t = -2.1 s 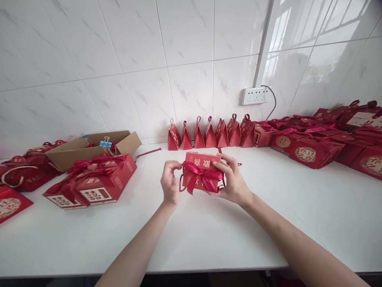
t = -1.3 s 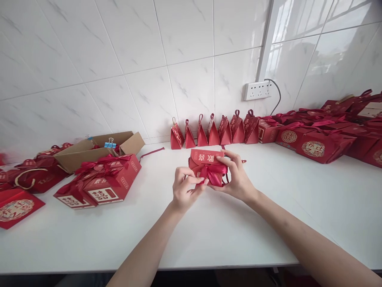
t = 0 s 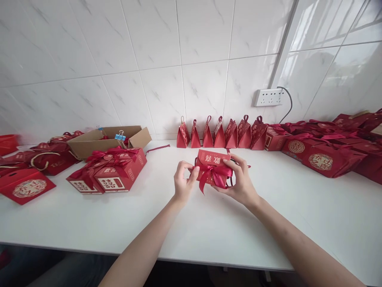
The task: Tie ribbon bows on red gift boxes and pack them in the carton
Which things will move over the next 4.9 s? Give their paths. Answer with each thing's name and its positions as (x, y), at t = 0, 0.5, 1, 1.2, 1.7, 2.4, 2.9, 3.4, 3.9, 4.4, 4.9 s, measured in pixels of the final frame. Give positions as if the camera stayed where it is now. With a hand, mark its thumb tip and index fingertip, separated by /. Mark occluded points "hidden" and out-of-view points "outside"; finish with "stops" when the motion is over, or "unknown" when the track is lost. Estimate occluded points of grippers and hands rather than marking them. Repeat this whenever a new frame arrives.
red gift box with bow and cord handles: (213, 169) (212, 169) (215, 168) (214, 168) (214, 168) (214, 168) (218, 171) (200, 195) (77, 216) stops
red gift box with ribbon: (115, 174) (115, 174) (115, 174) (115, 174) (115, 174) (115, 174) (115, 174) (115, 174) (115, 174) (115, 180) (153, 182)
left hand: (196, 167)/(193, 173) (211, 181)/(208, 183) (215, 185)/(212, 185) (215, 184)/(211, 185) (214, 183)/(211, 186) (212, 182)/(210, 186) (195, 168)/(193, 164) (194, 221)/(180, 174) (92, 227)/(21, 236) (125, 177)/(107, 173) (152, 189)/(140, 171)
right hand: (212, 183)/(223, 159) (212, 184)/(223, 159) (213, 183)/(225, 159) (213, 183)/(225, 159) (214, 181)/(225, 159) (214, 181)/(225, 159) (217, 175)/(225, 159) (214, 197)/(205, 171) (204, 200)/(200, 196) (203, 200)/(199, 199) (203, 197)/(199, 196)

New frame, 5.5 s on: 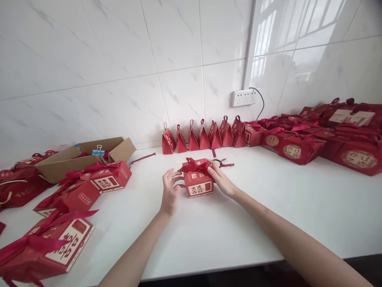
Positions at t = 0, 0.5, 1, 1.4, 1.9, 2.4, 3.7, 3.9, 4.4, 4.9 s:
red gift box with ribbon: (198, 178) (194, 179) (192, 176) (192, 177) (193, 179) (191, 195) (177, 221) (175, 223) (189, 216) (188, 220)
left hand: (179, 181)/(174, 168) (187, 175)/(184, 168) (183, 171)/(175, 183) (175, 169)/(169, 179) (138, 166)/(138, 173) (128, 163)/(131, 169) (160, 125)/(162, 119) (127, 141)/(123, 133) (188, 200)/(187, 201) (180, 203)/(182, 201)
right hand: (208, 165)/(203, 161) (203, 178)/(203, 161) (203, 171)/(214, 178) (208, 164)/(211, 170) (248, 142)/(249, 148) (248, 140)/(246, 149) (173, 130)/(175, 129) (223, 136)/(220, 140) (192, 193)/(189, 202) (190, 203)/(191, 204)

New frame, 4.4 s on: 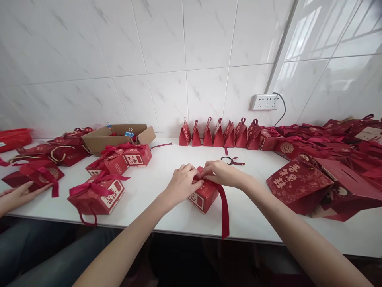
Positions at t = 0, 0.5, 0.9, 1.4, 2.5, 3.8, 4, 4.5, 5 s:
red gift box with ribbon: (203, 191) (201, 193) (202, 193) (202, 197) (200, 200) (193, 198) (194, 199) (194, 194) (191, 195)
left hand: (203, 181)/(201, 181) (196, 182)/(197, 181) (199, 179)/(198, 182) (196, 181)/(196, 184) (197, 186)/(195, 186) (181, 133)/(180, 141) (179, 123)/(179, 131) (189, 121)/(191, 129) (196, 115)/(195, 131)
right hand: (206, 176)/(202, 182) (204, 183)/(204, 184) (206, 182)/(205, 182) (204, 184)/(204, 185) (210, 191)/(208, 192) (222, 142)/(224, 152) (218, 136)/(213, 142) (196, 127)/(198, 135) (200, 123)/(197, 130)

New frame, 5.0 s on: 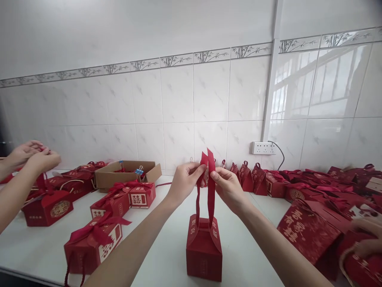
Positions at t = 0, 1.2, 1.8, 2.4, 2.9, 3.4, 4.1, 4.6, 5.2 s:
left hand: (208, 164)/(206, 177) (208, 176)/(207, 190) (200, 183)/(206, 191) (203, 184)/(210, 187) (162, 221)/(157, 232) (197, 226)/(190, 237) (188, 227)/(181, 239) (188, 227)/(188, 240) (196, 231)/(191, 241)
right hand: (211, 172)/(208, 178) (203, 192)/(208, 197) (210, 184)/(202, 184) (203, 187)/(199, 184) (259, 232)/(259, 233) (213, 233)/(221, 237) (235, 235)/(243, 245) (233, 241)/(237, 252) (223, 245)/(232, 260)

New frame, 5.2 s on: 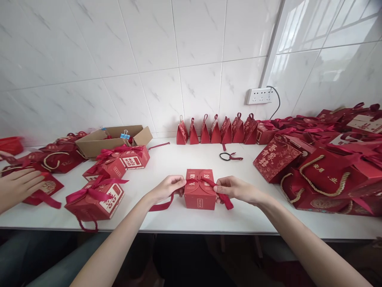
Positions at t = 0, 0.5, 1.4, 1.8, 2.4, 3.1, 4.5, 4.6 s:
red gift box with ribbon: (200, 190) (200, 192) (205, 197) stops
left hand: (187, 180)/(184, 188) (188, 183)/(178, 190) (196, 179)/(190, 186) (197, 171)/(196, 173) (203, 173)/(202, 184) (203, 174)/(208, 178) (195, 186)/(193, 190) (193, 185)/(192, 189)
right hand: (211, 188)/(219, 196) (214, 179)/(219, 187) (200, 179)/(198, 178) (201, 178)/(210, 177) (206, 176)/(208, 178) (210, 180)/(208, 181) (218, 186)/(215, 189) (221, 186)/(216, 189)

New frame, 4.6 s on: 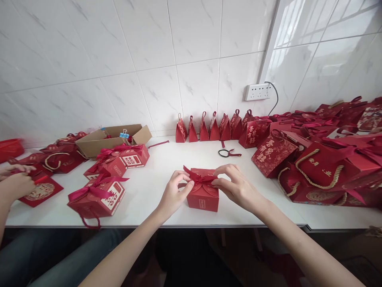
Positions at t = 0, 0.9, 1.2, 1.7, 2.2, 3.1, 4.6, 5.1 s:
red gift box with ribbon: (203, 191) (204, 192) (201, 187) (195, 186) (196, 185) (195, 189) (199, 191) (199, 190)
left hand: (192, 181)/(191, 185) (187, 181)/(183, 176) (188, 190)/(177, 165) (183, 174)/(181, 169) (184, 181)/(179, 194) (173, 176)/(166, 190) (181, 181)/(178, 195) (195, 180)/(184, 170)
right hand: (219, 181)/(214, 185) (223, 189)/(221, 191) (213, 226)/(208, 229) (210, 180)/(212, 176) (205, 182)/(210, 199) (215, 169)/(220, 190) (207, 168)/(214, 180) (208, 207)/(206, 165)

